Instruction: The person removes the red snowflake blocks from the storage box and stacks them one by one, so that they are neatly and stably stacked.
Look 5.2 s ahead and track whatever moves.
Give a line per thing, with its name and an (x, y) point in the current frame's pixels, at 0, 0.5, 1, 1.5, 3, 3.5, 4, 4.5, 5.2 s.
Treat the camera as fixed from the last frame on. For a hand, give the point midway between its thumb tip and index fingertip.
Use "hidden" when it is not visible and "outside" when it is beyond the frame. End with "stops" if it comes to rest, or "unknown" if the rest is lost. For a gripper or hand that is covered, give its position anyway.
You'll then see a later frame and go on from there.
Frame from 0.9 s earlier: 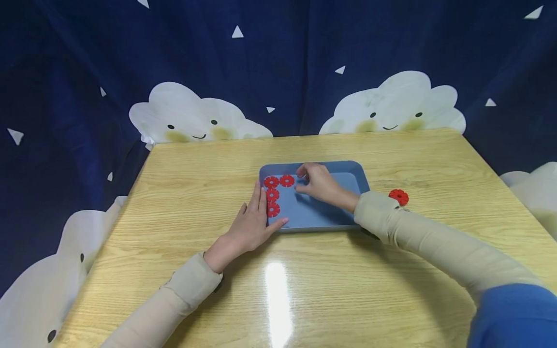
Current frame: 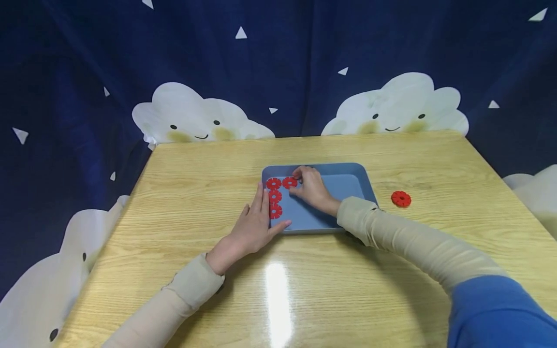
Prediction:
red snowflake block: (290, 183) (296, 180) (316, 172) (368, 177) (401, 198) stops
right hand: (293, 183) (299, 179) (323, 171) (374, 177) (407, 197) (358, 186) (295, 206) (279, 212) (279, 211)

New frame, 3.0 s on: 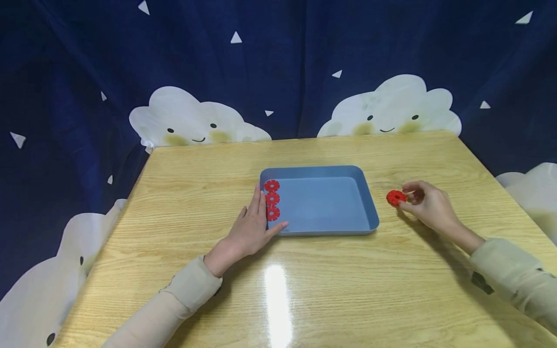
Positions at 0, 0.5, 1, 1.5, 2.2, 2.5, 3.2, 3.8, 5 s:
red snowflake block: (272, 214) (272, 214) (272, 214) (272, 214) (274, 213) (287, 207) (371, 184) (396, 197) (396, 197)
right hand: (402, 196) (353, 186) (292, 207) (276, 213) (276, 212) (291, 205) (379, 184) (403, 196) (385, 187)

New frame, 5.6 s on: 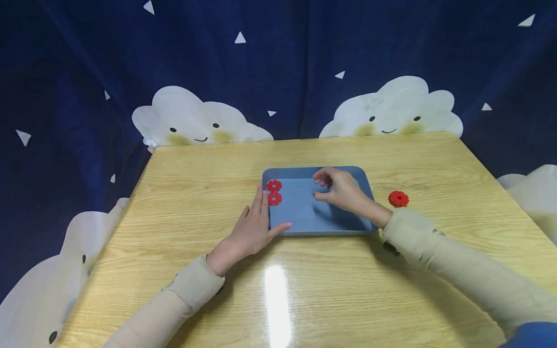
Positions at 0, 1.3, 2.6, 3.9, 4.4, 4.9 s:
red snowflake block: (275, 199) (275, 199) (334, 188) (398, 197) stops
right hand: (316, 186) (277, 200) (339, 187) (406, 196) (404, 192) (350, 178)

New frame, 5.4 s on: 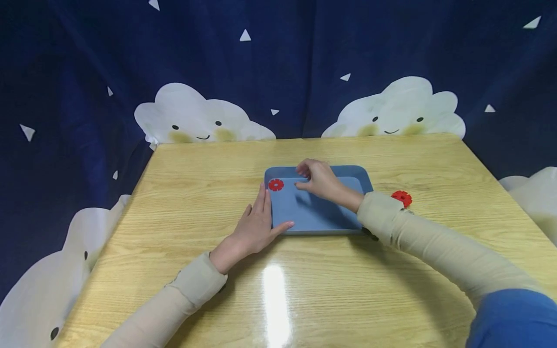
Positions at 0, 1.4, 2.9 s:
red snowflake block: (276, 185) (279, 185) (402, 197)
right hand: (298, 178) (283, 183) (411, 195)

